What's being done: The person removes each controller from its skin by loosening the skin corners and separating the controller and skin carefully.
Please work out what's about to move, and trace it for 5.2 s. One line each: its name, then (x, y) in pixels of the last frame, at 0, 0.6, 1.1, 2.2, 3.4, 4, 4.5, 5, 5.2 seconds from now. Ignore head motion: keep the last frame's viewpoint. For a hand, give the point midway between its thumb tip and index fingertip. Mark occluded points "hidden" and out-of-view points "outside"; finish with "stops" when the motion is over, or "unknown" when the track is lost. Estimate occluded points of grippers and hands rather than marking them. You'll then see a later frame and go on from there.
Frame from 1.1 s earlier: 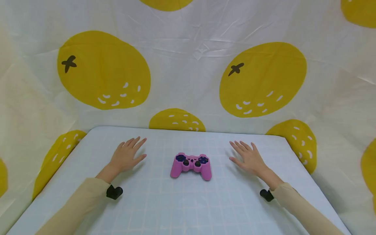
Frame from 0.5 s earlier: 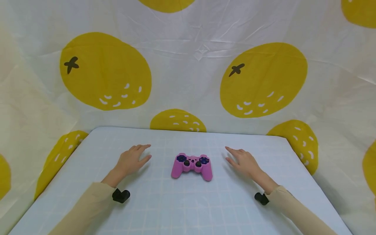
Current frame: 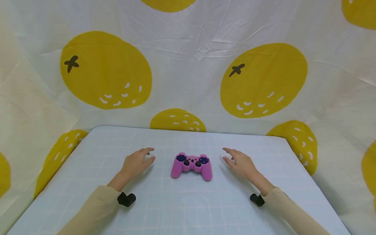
left hand: (152, 155) (161, 151) (168, 154) (177, 158) (178, 159) (177, 156) stops
right hand: (223, 155) (216, 155) (211, 158) (206, 160) (206, 160) (206, 157) stops

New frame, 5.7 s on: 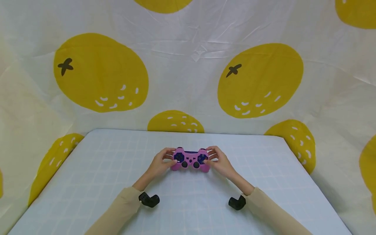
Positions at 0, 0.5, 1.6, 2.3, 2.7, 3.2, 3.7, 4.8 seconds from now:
right hand: (205, 156) (205, 158) (208, 154) (207, 153) (203, 153) (199, 156) stops

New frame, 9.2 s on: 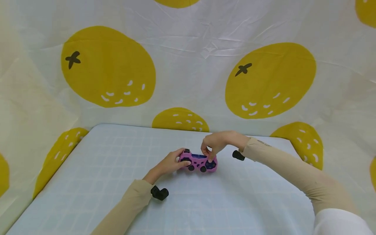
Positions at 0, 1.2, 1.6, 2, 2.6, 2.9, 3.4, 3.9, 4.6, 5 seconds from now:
right hand: (210, 161) (204, 154) (208, 155) (210, 156) (208, 154) (209, 153) (212, 156) (214, 159) (216, 165) (217, 169)

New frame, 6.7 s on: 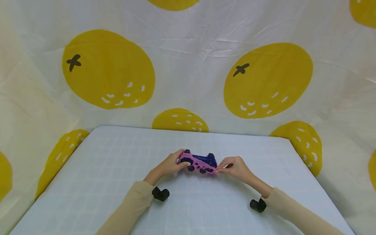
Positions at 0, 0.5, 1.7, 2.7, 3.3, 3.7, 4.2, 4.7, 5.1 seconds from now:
right hand: (217, 173) (218, 170) (217, 169) (217, 170) (216, 172) (216, 172) (217, 173) (217, 169) (217, 161)

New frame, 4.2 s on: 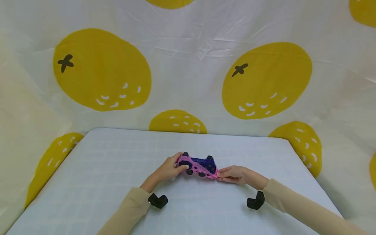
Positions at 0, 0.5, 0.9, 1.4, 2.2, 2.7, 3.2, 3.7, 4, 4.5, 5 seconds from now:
pink silicone controller skin: (196, 168) (196, 168) (196, 168) (196, 169) (197, 170) (197, 171) (198, 171) (198, 172) stops
left hand: (188, 162) (187, 162) (187, 161) (187, 162) (190, 160) (192, 165) (191, 166) (191, 169) stops
right hand: (217, 176) (217, 172) (216, 163) (210, 162) (210, 163) (210, 164) (211, 164) (209, 166) (210, 165) (206, 169) (205, 169)

